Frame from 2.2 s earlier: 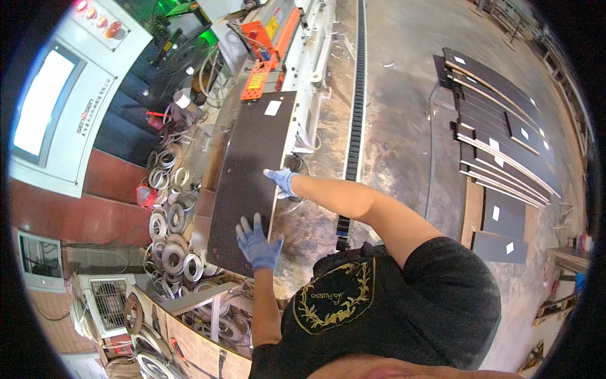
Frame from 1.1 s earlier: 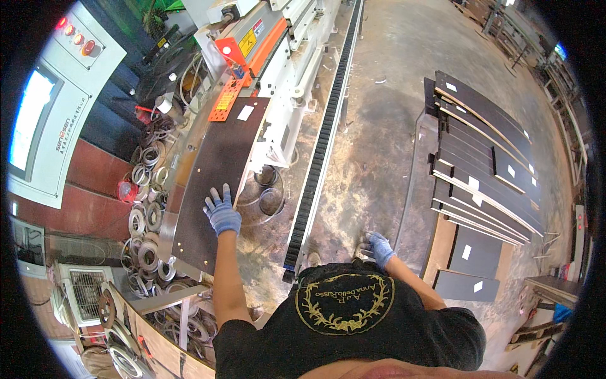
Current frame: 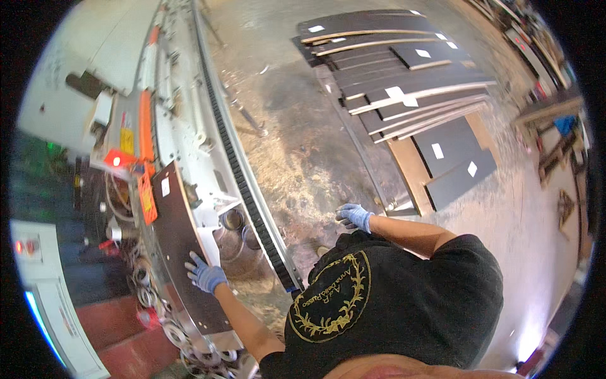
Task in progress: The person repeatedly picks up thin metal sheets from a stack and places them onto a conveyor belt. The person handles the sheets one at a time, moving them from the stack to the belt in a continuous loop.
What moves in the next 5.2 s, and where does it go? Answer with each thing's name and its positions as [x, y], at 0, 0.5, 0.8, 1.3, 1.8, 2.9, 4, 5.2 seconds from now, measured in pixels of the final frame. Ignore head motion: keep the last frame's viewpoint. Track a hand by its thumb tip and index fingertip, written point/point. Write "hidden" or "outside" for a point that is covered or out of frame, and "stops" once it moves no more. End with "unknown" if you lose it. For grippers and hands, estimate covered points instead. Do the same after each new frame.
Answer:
wide dark panel with white label: [180, 242] [182, 196] [180, 144] [180, 144] [180, 144] [180, 144] [180, 144] hidden
narrow dark strip with white label: [419, 93] [419, 93] [419, 93] [432, 91] [373, 168] [185, 292] [178, 284] [174, 259]
left hand: [210, 268]/[191, 252] [196, 230]/[175, 216] [228, 226]/[209, 221] [267, 229]/[243, 219] [263, 257]/[255, 247] [210, 316]/[194, 316] [194, 296]/[181, 297] [225, 242]/[204, 239]
right hand: [338, 213]/[336, 212] [366, 147]/[364, 151] [356, 97]/[378, 102] [397, 102]/[395, 107] [370, 159]/[361, 165] [311, 235]/[303, 236] [317, 237]/[310, 237] [365, 135]/[357, 143]

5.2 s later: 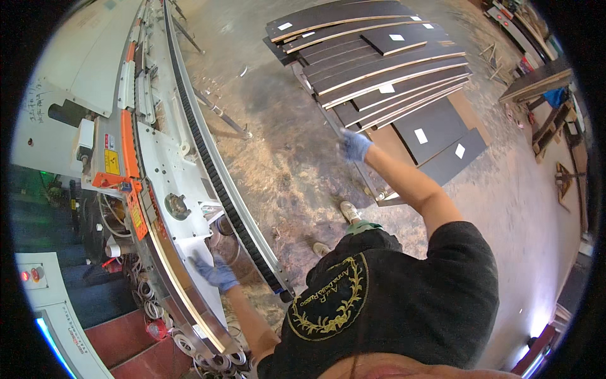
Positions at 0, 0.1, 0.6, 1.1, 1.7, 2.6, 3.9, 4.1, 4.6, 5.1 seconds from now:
narrow dark strip: [407, 97] [407, 97] [396, 87] [401, 90] [400, 95] [292, 204] [184, 314] [180, 310] [175, 303] [175, 274]
left hand: [214, 252]/[194, 251] [232, 254]/[212, 253] [241, 261]/[221, 260] [259, 230]/[240, 224] [282, 230]/[255, 222] [290, 265]/[265, 247] [185, 290]/[172, 288] [183, 289]/[171, 287] [181, 286]/[168, 283] [180, 252]/[165, 251]
right hand: [341, 128]/[334, 137] [331, 109]/[326, 118] [335, 120]/[332, 127] [339, 124]/[339, 127] [325, 147]/[328, 146] [303, 180]/[299, 180] [293, 230]/[288, 230] [293, 231]/[289, 230] [294, 228]/[291, 228] [348, 172]/[339, 175]

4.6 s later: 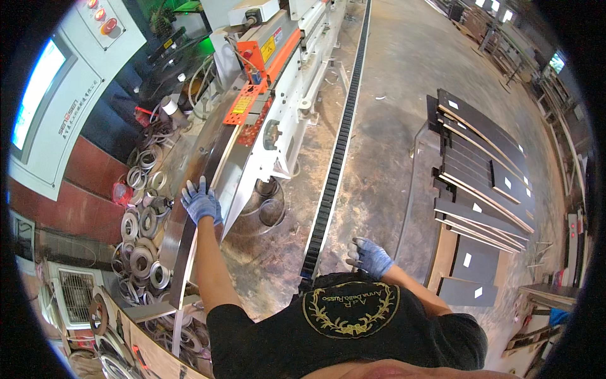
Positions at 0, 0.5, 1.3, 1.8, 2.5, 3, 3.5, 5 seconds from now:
narrow dark strip: [199, 197] [230, 178] [236, 144] [236, 144] hidden hidden hidden hidden
narrow dark strip: [481, 219] [481, 219] [449, 244] [423, 229] [232, 225] [206, 212] [196, 217] [198, 212]
left hand: [211, 190]/[202, 177] [247, 167]/[236, 153] [327, 223]/[321, 204] [351, 263]/[349, 230] [217, 276]/[203, 255] [202, 233]/[188, 225] [202, 219]/[191, 210] [202, 218]/[192, 208]
right hand: [360, 241]/[355, 240] [410, 239]/[403, 236] [432, 232]/[422, 232] [359, 236]/[353, 234] [348, 256]/[342, 253] [353, 254]/[349, 252] [350, 252]/[346, 250] [348, 255]/[344, 253]

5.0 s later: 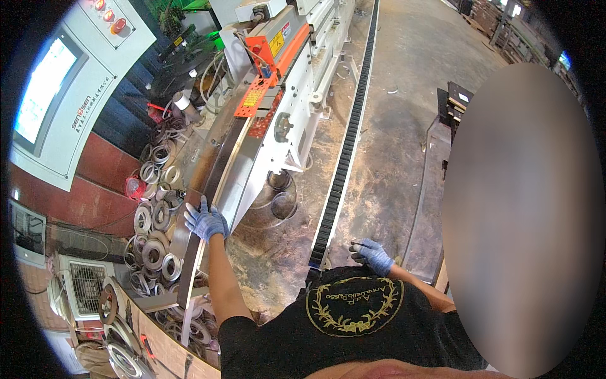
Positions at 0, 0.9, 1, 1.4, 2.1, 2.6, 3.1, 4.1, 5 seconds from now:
narrow dark strip: [206, 197] [349, 137] [349, 137] [349, 137] [349, 137] hidden hidden hidden hidden
narrow dark strip: hidden [501, 195] [501, 195] [498, 194] [452, 228] [341, 233] [221, 207] hidden [208, 193]
left hand: [213, 207]/[203, 198] [293, 208]/[281, 192] [295, 211]/[281, 195] [277, 230]/[262, 215] [370, 241]/[376, 212] [308, 257]/[300, 232] [219, 244]/[204, 227] unknown
right hand: [356, 246]/[352, 243] [451, 188]/[442, 190] [453, 183]/[444, 185] [454, 171]/[449, 175] [426, 224]/[424, 224] [356, 245]/[351, 238] [358, 249]/[354, 247] [366, 248]/[363, 245] [365, 249]/[362, 246]

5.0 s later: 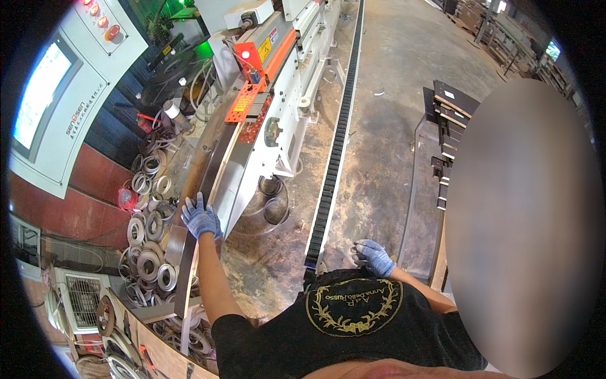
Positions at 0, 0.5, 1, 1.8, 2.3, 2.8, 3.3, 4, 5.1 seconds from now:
narrow dark strip: [202, 197] [205, 192] [280, 125] [280, 125] [280, 125] hidden hidden hidden hidden
narrow dark strip with white label: hidden hidden [492, 190] [493, 191] [495, 213] [480, 226] [399, 239] [239, 219] [206, 196]
left hand: [209, 206]/[199, 194] [211, 197]/[202, 185] [265, 181]/[252, 166] [287, 231]/[272, 218] [418, 234]/[423, 205] [401, 259]/[417, 226] [375, 256]/[376, 229] [230, 261]/[213, 245] [202, 219]/[189, 209]
right hand: [359, 247]/[356, 244] [362, 246]/[358, 243] [414, 218]/[408, 220] [441, 185]/[437, 187] [439, 224]/[432, 224] [468, 231]/[457, 225] [396, 231]/[375, 232] [396, 212]/[394, 211] [390, 216]/[390, 216]

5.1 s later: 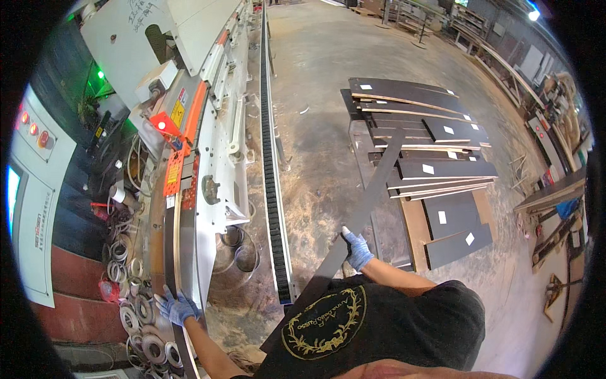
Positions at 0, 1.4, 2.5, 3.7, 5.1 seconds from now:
narrow dark strip with white label: [171, 270] [171, 254] [171, 254] hidden hidden
narrow dark strip: [348, 232] [330, 221] [184, 288] [170, 269] [171, 269]
left hand: [178, 291]/[163, 286] [324, 276]/[302, 244] [195, 307]/[179, 299] [179, 265]/[167, 258] [179, 264]/[166, 258]
right hand: [344, 228]/[344, 227] [313, 251]/[306, 247] [324, 261]/[320, 259] [328, 261]/[324, 259] [327, 265]/[324, 263]

